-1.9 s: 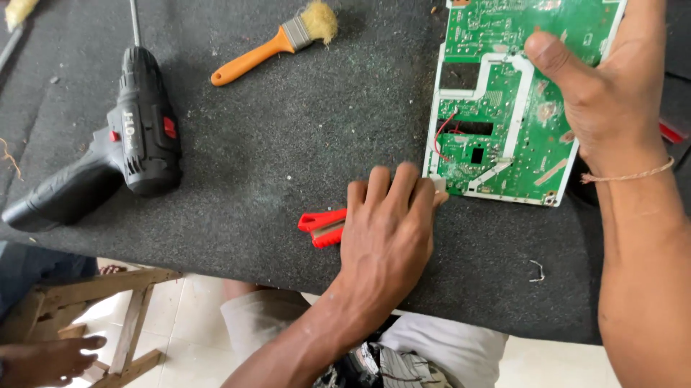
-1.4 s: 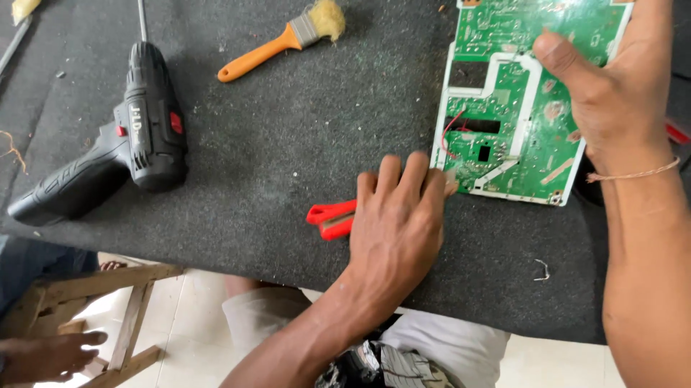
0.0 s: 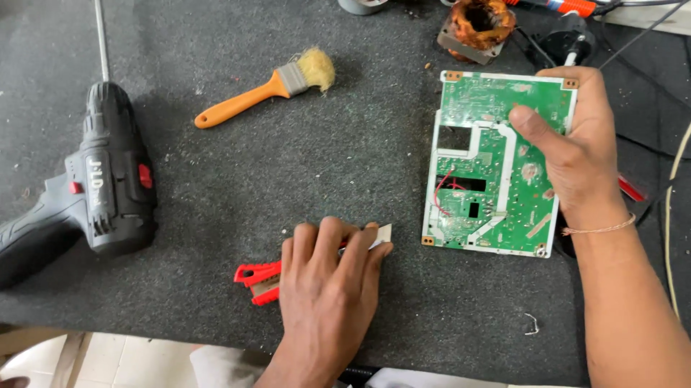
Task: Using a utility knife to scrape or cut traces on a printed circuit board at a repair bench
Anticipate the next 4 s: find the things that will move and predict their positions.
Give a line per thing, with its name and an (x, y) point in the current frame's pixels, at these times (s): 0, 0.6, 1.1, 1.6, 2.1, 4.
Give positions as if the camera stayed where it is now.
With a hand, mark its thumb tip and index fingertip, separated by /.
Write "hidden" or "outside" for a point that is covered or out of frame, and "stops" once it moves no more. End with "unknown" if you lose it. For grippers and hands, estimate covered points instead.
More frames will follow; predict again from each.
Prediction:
red utility knife: (314, 262) (327, 263) (325, 267) (327, 264) (328, 257) (330, 249)
green printed circuit board: (499, 164) (502, 165) (498, 170) (494, 170) (492, 175) (485, 174)
left hand: (388, 241)/(374, 234) (399, 258)/(376, 253) (386, 264)/(375, 269) (387, 265)/(374, 271) (396, 244)/(380, 258) unknown
right hand: (516, 112)/(548, 82) (523, 113)/(554, 88) (518, 114)/(547, 96) (515, 114)/(543, 96) (512, 115)/(541, 103) (503, 111)/(527, 104)

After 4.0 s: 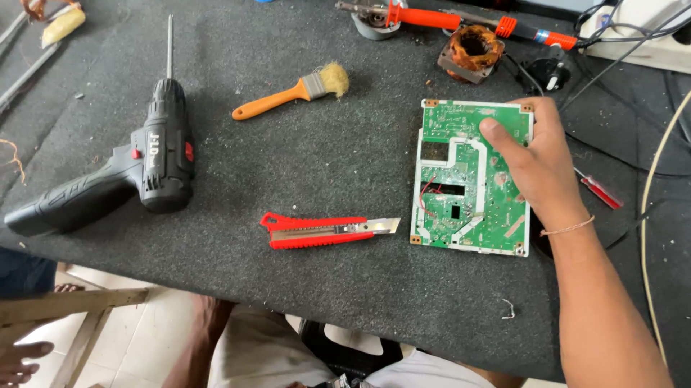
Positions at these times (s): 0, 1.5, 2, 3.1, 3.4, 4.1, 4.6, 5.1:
red utility knife: (330, 230) (330, 230) (330, 230) (354, 245) (365, 244) stops
right hand: (487, 121)/(511, 118) (489, 123)/(512, 117) (488, 127)/(509, 117) (511, 124)/(524, 109) (511, 126)/(524, 112) (509, 137)/(511, 104) (508, 133)/(517, 99) (506, 134)/(517, 97)

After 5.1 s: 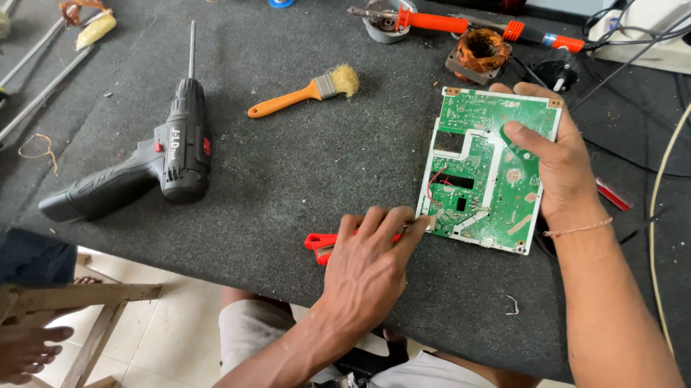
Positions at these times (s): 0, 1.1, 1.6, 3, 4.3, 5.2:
left hand: (399, 249)/(428, 218) (407, 243)/(428, 218) stops
right hand: (509, 129)/(520, 93) (504, 132)/(521, 97) (506, 132)/(524, 97) (509, 132)/(529, 94) (512, 131)/(536, 91) (508, 131)/(530, 94)

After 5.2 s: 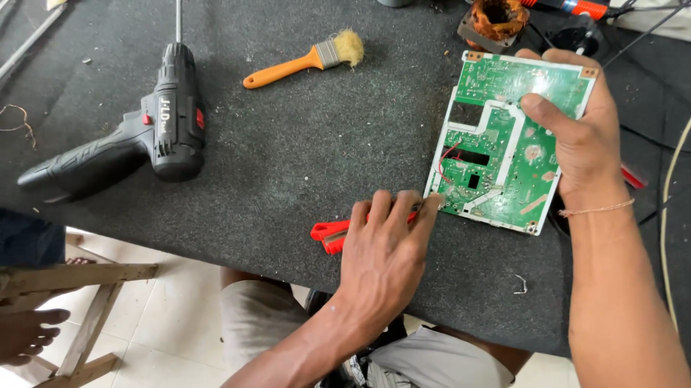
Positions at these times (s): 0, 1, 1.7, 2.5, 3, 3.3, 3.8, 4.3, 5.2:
red utility knife: (378, 221) (381, 216) (381, 216) (380, 218) (378, 221) (380, 220) (376, 220) (378, 201) (375, 200)
left hand: (419, 223)/(435, 194) (421, 222)/(439, 190) (423, 216)/(436, 193) (419, 225)/(438, 195) (415, 227)/(435, 196) (413, 224)/(438, 193) (413, 219)/(437, 192) (403, 212)/(439, 190) (405, 211)/(438, 190)

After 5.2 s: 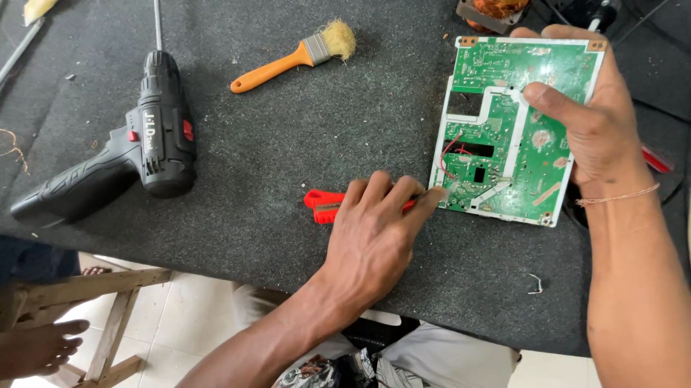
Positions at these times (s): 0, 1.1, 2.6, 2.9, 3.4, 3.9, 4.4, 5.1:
left hand: (408, 212)/(442, 189) (405, 212)/(442, 186) (426, 213)/(438, 188) (427, 214)/(437, 189) (425, 216)/(440, 187) (425, 216)/(439, 186) (428, 214)/(439, 187) (425, 219)/(439, 189)
right hand: (528, 92)/(552, 39) (527, 93)/(552, 39) (529, 92)/(555, 38) (528, 91)/(555, 37) (534, 90)/(559, 37) (532, 90)/(559, 36) (532, 89)/(558, 37) (538, 89)/(570, 32)

